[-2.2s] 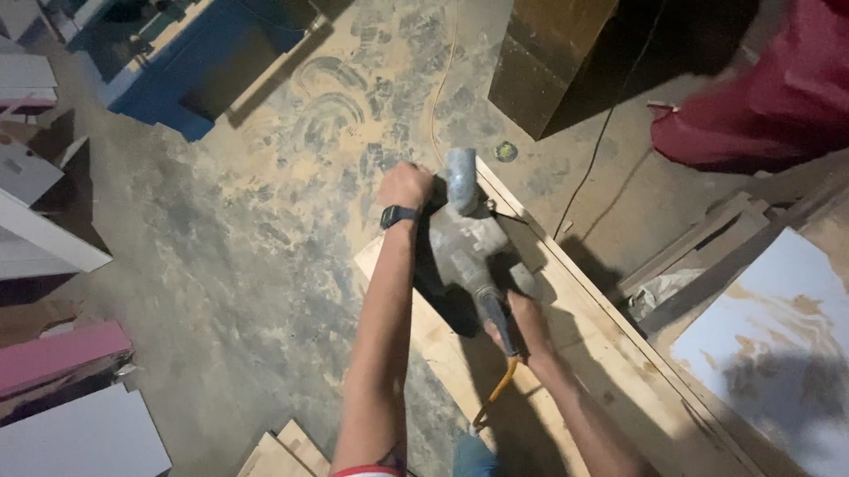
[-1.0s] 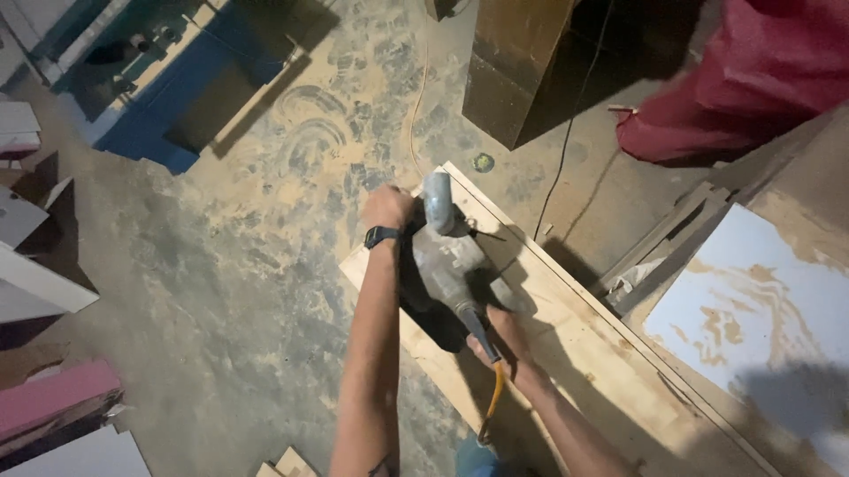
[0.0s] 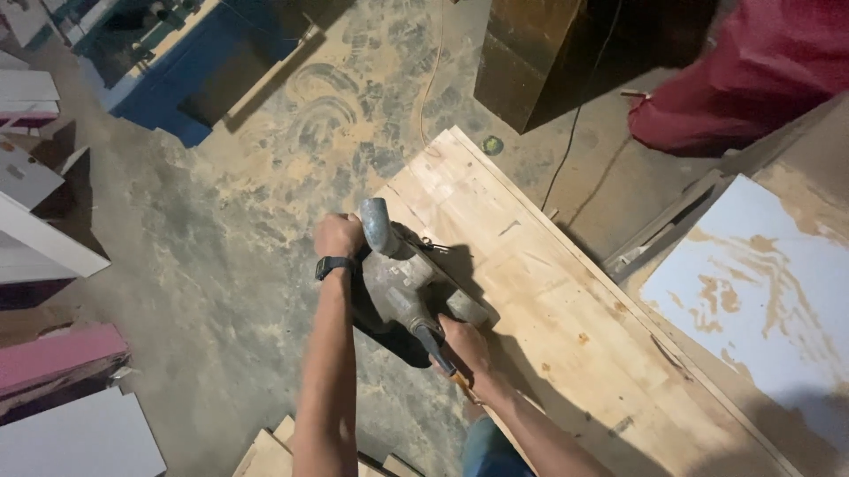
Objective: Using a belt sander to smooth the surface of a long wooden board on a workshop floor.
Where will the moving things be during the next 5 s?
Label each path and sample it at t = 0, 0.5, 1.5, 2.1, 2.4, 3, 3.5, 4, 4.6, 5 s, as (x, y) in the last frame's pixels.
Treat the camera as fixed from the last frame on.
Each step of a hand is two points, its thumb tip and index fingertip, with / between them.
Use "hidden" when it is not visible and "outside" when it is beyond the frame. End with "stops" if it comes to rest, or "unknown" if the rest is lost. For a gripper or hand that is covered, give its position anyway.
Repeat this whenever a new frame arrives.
gray belt sander: (402, 284) (451, 261) (551, 229) (490, 257) (451, 269) (405, 300) (425, 317) (467, 296) (544, 264) (582, 258)
left hand: (353, 220)/(355, 229) (399, 195)/(404, 206) (509, 150)/(503, 156) (443, 181)/(441, 192) (402, 200)/(402, 211) (354, 235)/(357, 244) (374, 252)/(378, 263) (413, 229)/(415, 237) (494, 184)/(491, 194) (540, 171)/(533, 180)
right hand: (436, 345)/(433, 327) (483, 327)/(486, 325) (564, 312)/(578, 312) (514, 334)/(518, 325) (483, 343)/(481, 331) (442, 366)/(438, 342) (468, 376)/(458, 359) (503, 364)/(499, 359) (558, 345)/(571, 342) (587, 346)/(603, 343)

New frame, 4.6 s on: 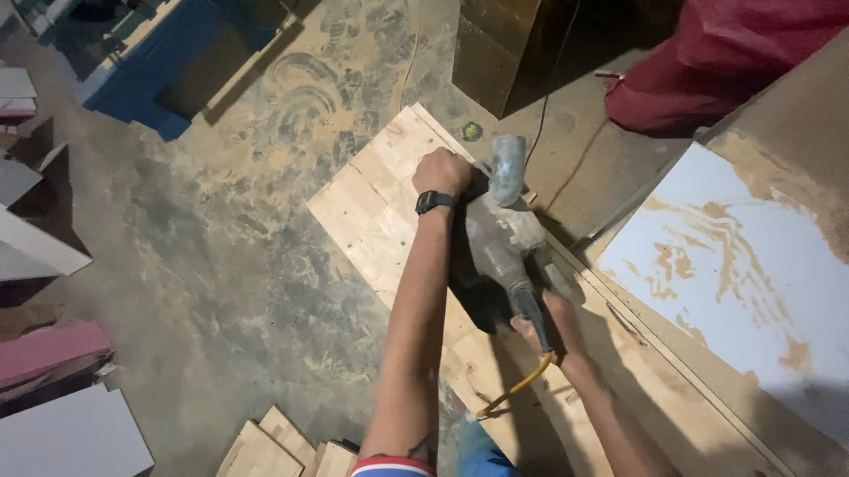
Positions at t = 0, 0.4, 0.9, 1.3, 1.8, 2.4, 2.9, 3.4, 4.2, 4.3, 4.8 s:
gray belt sander: (503, 237) (538, 229) (529, 237) (486, 251) (431, 271) (387, 281) (385, 261) (434, 223) (498, 196) (493, 198) (448, 226)
left hand: (453, 159)/(452, 170) (496, 143)/(491, 154) (488, 153)/(484, 166) (437, 173)/(437, 186) (383, 199)/(384, 206) (337, 218)/(335, 236) (334, 200)/(341, 212) (385, 156)/(387, 168) (451, 118)/(447, 130) (446, 124)/(443, 135) (400, 155)/(400, 166)
right hand: (517, 317)/(530, 314) (546, 316)/(560, 313) (536, 322)/(547, 316) (499, 337)/(507, 325) (452, 347)/(464, 337) (416, 348)/(422, 334) (426, 319)/(424, 307) (467, 287)/(470, 281) (510, 270)/(525, 271) (507, 269)/(520, 279) (477, 298)/(481, 295)

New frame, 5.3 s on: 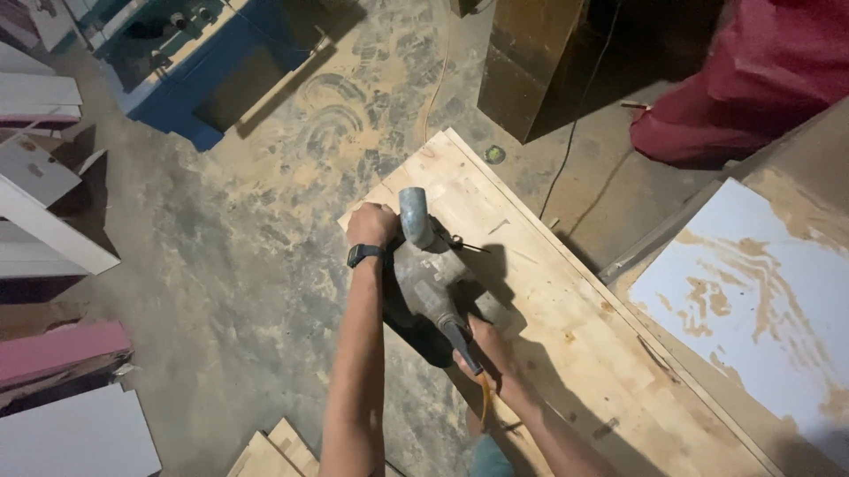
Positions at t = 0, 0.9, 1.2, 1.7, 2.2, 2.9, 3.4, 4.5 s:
gray belt sander: (430, 276) (412, 265) (435, 236) (496, 202) (494, 220) (389, 253) (354, 239) (429, 161)
left hand: (386, 210)/(388, 221) (366, 206)/(369, 218) (389, 173)/(394, 186) (454, 134)/(454, 146) (450, 146)/(448, 158) (347, 189)/(348, 208) (314, 182)/(318, 191) (389, 97)/(389, 111)
right hand: (461, 345)/(460, 332) (449, 326)/(448, 314) (472, 296)/(468, 277) (516, 274)/(523, 274) (507, 291)/(509, 291) (413, 313)/(417, 296) (401, 273)/(395, 277) (447, 220)/(455, 218)

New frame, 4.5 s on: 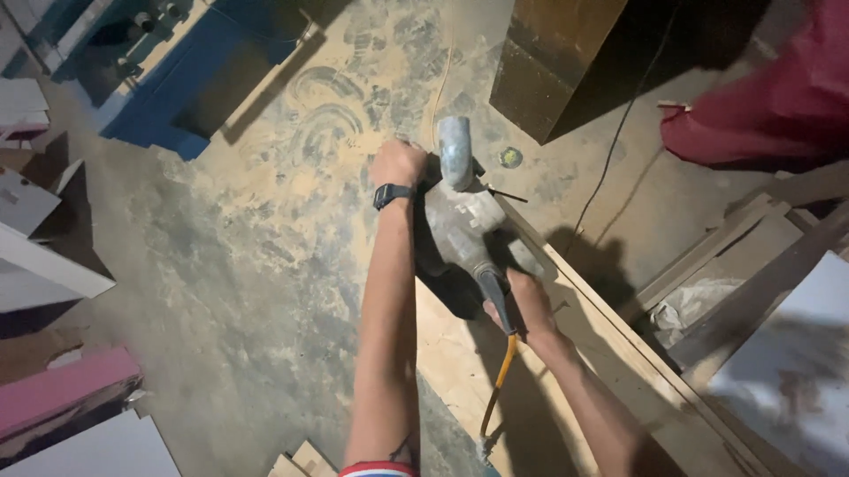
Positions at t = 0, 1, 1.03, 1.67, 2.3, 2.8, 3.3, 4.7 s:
gray belt sander: (464, 225) (450, 242) (446, 246) (399, 305) (481, 405) (518, 467) (445, 397) (540, 337)
left hand: (413, 148)/(412, 161) (398, 173)/(401, 183) (393, 175)/(397, 186) (346, 238)/(349, 243) (421, 326)/(419, 330) (452, 384)/(454, 395) (385, 323)/(394, 337) (485, 255)/(478, 263)
right hand: (491, 298)/(498, 292) (480, 315)/(480, 307) (477, 317)/(477, 309) (442, 367)/(437, 348) outside/(521, 465) outside (492, 471)/(482, 439) (571, 426)/(579, 404)

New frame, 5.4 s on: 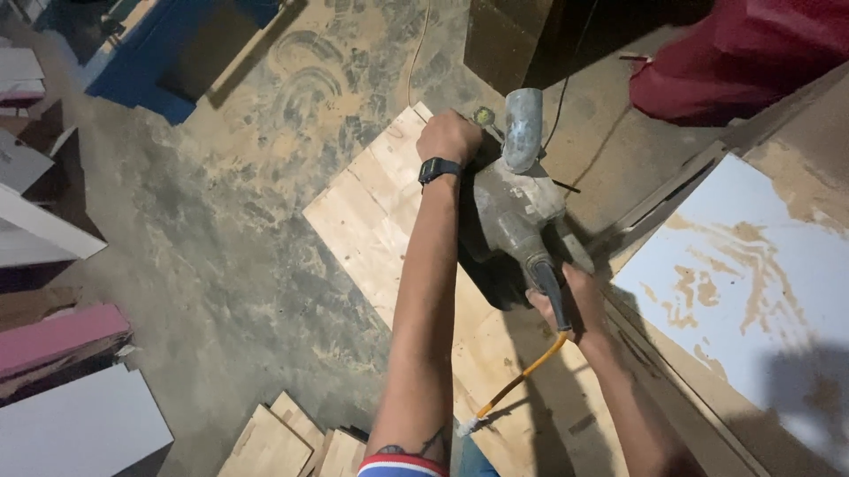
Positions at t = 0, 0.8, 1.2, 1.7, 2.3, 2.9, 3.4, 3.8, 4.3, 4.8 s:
gray belt sander: (515, 208) (459, 200) (430, 208) (387, 232) (351, 258) (363, 223) (413, 184) (456, 172) (485, 193) (457, 226)
left hand: (468, 125)/(463, 138) (409, 123)/(412, 136) (384, 138)/(385, 153) (337, 168)/(342, 184) (299, 199)/(304, 209) (313, 162)/(317, 177) (363, 115)/(364, 128) (405, 95)/(408, 111) (434, 115)/(436, 127) (406, 150)/(405, 160)
right hand: (535, 289)/(552, 291) (484, 274)/(491, 270) (458, 281)/(462, 275) (422, 297)/(425, 293) (397, 299)/(386, 293) (416, 269)/(403, 262) (447, 250)/(448, 247) (470, 252)/(482, 247) (500, 278)/(511, 270) (483, 303)/(483, 296)

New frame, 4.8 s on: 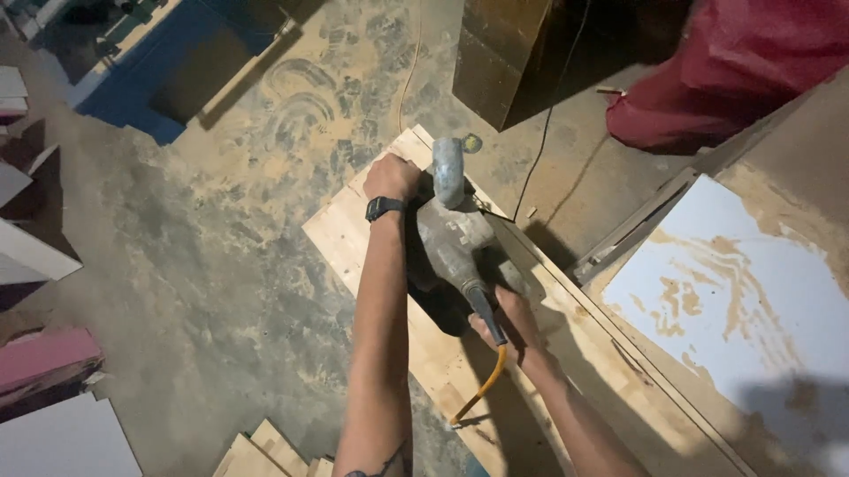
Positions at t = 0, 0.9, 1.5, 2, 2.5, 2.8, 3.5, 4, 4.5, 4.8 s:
gray belt sander: (455, 238) (389, 288) (388, 323) (416, 329) (450, 315) (474, 302) (535, 290) (552, 302) (526, 327) (527, 314)
left hand: (406, 166)/(404, 177) (338, 223)/(342, 233) (334, 257)/(342, 273) (365, 261)/(370, 272) (403, 243)/(402, 252) (420, 227)/(420, 237) (489, 200)/(484, 209) (516, 209)/(510, 217) (479, 240)/(473, 250) (466, 237)/(461, 242)
right hand: (482, 313)/(481, 306) (423, 354)/(425, 336) (432, 380)/(421, 360) (462, 381)/(450, 367) (486, 381)/(482, 369) (492, 384)/(500, 370) (546, 373)/(558, 370) (558, 390)/(568, 388) (549, 416)/(559, 411) (554, 386)/(564, 364)

